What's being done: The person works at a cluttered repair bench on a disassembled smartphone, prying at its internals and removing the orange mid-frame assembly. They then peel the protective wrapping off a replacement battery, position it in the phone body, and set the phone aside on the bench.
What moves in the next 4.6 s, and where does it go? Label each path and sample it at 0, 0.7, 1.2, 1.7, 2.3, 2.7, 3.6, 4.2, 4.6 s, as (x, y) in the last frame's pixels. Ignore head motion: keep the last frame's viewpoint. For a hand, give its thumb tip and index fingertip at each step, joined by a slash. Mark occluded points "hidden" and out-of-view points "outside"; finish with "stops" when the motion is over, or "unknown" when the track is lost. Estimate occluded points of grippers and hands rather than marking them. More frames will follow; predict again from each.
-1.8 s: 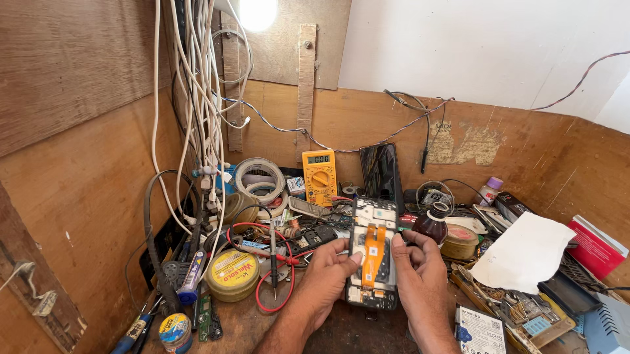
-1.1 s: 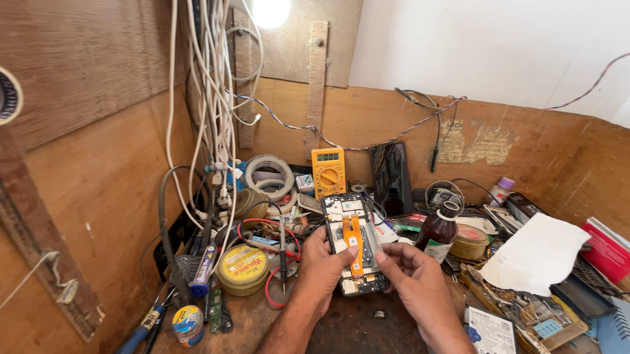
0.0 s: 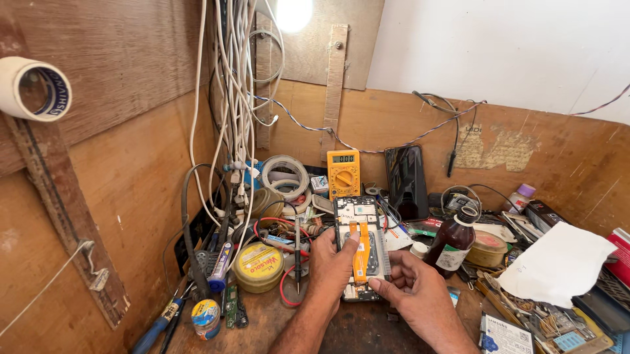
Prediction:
disassembled smartphone with orange flex cable: (361, 248) (362, 250) (362, 251) (363, 248) (355, 240) (350, 235) (351, 232) (374, 221) (366, 223)
left hand: (357, 234)/(360, 234) (353, 225)/(360, 238) (351, 223)/(357, 243) (345, 226)/(363, 238) (359, 222)/(364, 229) (329, 214)/(370, 217) (330, 211)/(373, 211) (352, 223)/(369, 226) (374, 232)/(376, 220)
right hand: (373, 282)/(381, 261) (367, 288)/(372, 273) (366, 288)/(369, 273) (372, 281)/(373, 270) (400, 251)/(371, 247) (369, 268)/(370, 255) (378, 257)/(375, 255) (387, 257)/(387, 262) (361, 278)/(376, 266)

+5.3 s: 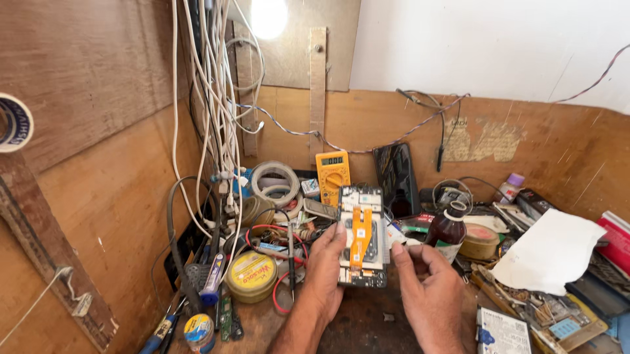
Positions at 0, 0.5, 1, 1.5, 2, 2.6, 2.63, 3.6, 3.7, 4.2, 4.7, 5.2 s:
disassembled smartphone with orange flex cable: (362, 236) (372, 246) (371, 248) (369, 252) (372, 249) (370, 245) (370, 245) (378, 241) (387, 248) (346, 222) (356, 214) (353, 224)
left hand: (342, 226)/(357, 219) (381, 270)/(372, 230) (374, 254)/(370, 233) (360, 239)/(368, 238) (380, 280)/(372, 236) (372, 260)/(368, 234) (372, 258)/(368, 233) (360, 235)/(373, 222) (369, 240)/(379, 225) (326, 216)/(337, 203) (334, 214)/(341, 198) (331, 219)/(342, 206)
right hand: (398, 248)/(400, 257) (399, 248)/(400, 253) (399, 250)/(397, 260) (398, 250)/(397, 263) (399, 251)/(398, 256) (393, 249)/(396, 255) (392, 250)/(397, 255) (380, 256)/(408, 233) (383, 254)/(409, 233) (367, 304)/(374, 300) (372, 289)/(379, 287) (365, 287)/(371, 259)

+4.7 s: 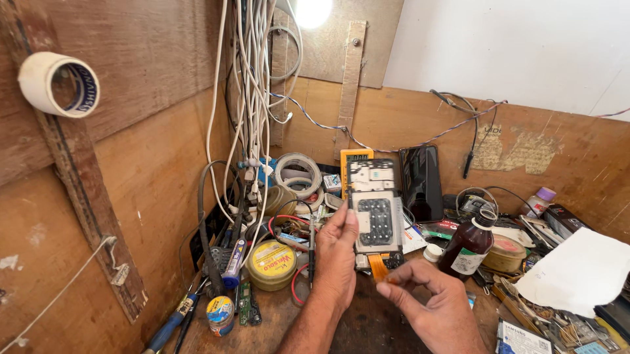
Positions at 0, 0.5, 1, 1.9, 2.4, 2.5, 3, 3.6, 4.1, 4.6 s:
disassembled smartphone with orange flex cable: (375, 214) (372, 223) (374, 225) (380, 224) (398, 246) (401, 249) (405, 256) (407, 261) (413, 269) (415, 274)
left hand: (353, 212)/(361, 197) (349, 216)/(361, 205) (358, 219)/(367, 206) (363, 221)/(368, 203) (387, 242)/(395, 226) (391, 247)/(401, 231) (395, 253)/(405, 239) (397, 256)/(409, 243) (400, 261)/(412, 246) (401, 265)/(414, 252)
right hand: (385, 291)/(392, 289) (379, 288)/(387, 261) (379, 288)/(383, 261) (406, 286)/(386, 258) (396, 276)/(401, 269) (398, 276)/(401, 272) (402, 279)/(406, 277) (405, 269)/(415, 266) (408, 260)/(420, 258) (410, 247)/(469, 236)

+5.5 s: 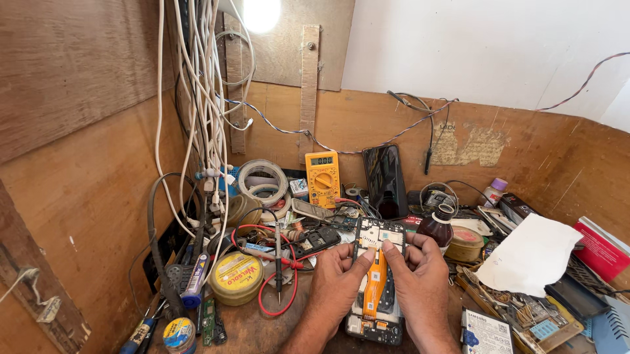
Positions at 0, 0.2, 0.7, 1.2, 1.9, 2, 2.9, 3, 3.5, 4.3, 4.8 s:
disassembled smartphone with orange flex cable: (377, 281) (372, 283) (367, 282) (365, 268) (361, 239) (358, 237) (366, 238) stops
left hand: (372, 253)/(376, 255) (364, 248)/(369, 259) (359, 248)/(356, 267) (347, 235)/(358, 249) (352, 224)/(341, 215) (368, 237)/(350, 214) (357, 245)/(350, 211) (356, 245)/(351, 213) (356, 245)/(349, 212) (347, 242)/(347, 219) (349, 241)/(346, 216)
right hand: (389, 243)/(398, 237) (383, 245)/(393, 238) (381, 249)/(384, 243) (394, 240)/(387, 244) (380, 254)/(380, 250) (381, 254)/(379, 249) (393, 250)/(386, 248) (394, 250)/(386, 248) (394, 251)/(385, 250) (389, 248)/(378, 249) (388, 250)/(378, 250)

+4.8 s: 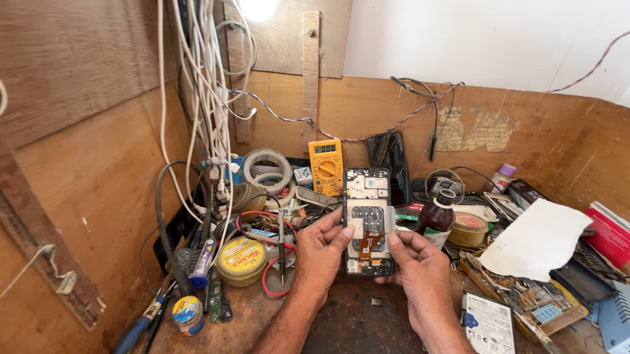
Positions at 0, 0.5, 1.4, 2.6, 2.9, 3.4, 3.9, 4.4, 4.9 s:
disassembled smartphone with orange flex cable: (368, 222) (368, 229) (339, 230) (340, 238) (350, 277) (357, 279) (359, 250) (356, 238) (362, 231)
left hand: (353, 228)/(351, 204) (351, 224)/(354, 214) (319, 212)/(357, 217) (319, 204)/(336, 204) (351, 238)/(357, 230) (358, 247)/(368, 235) (340, 238)/(347, 223) (343, 236)/(348, 218) (370, 251)/(357, 215)
right hand: (392, 236)/(383, 237) (392, 235)/(384, 237) (355, 263)/(358, 245) (360, 261)/(351, 245) (394, 232)/(374, 239) (404, 234)/(384, 238) (403, 230)/(393, 238) (488, 290)/(500, 288) (480, 320)/(538, 316)

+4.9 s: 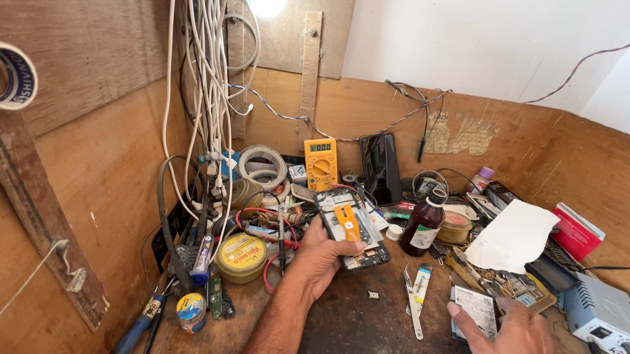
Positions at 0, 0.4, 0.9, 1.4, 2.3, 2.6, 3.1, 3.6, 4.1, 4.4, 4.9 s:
disassembled smartphone with orange flex cable: (351, 228) (355, 230) (354, 231) (355, 230) (357, 238) (357, 245) (362, 247) (364, 246) (364, 246) (365, 246) (366, 240)
Samsung phone battery: (474, 312) (476, 313) (477, 316) (474, 318) (418, 215) (375, 218) (375, 239) (375, 242) (372, 244) (371, 243) (369, 239)
left hand: (360, 248)/(346, 213) (355, 243)/(351, 214) (350, 246)/(350, 214) (365, 246)/(350, 212) (359, 272)/(344, 213) (362, 275)/(352, 215) (364, 278)/(352, 217) (357, 285)/(343, 214) (355, 285)/(342, 215) (356, 283)/(344, 215) (360, 275)/(349, 211)
right hand: (457, 312)/(507, 307) (456, 314)/(510, 307) (484, 313)/(514, 307) (485, 316)/(516, 309) (438, 225)/(439, 216) (384, 231)/(392, 207) (382, 247)/(384, 221) (382, 248)/(383, 222) (372, 253)/(377, 220) (370, 255)/(384, 216) (370, 249)/(386, 227)

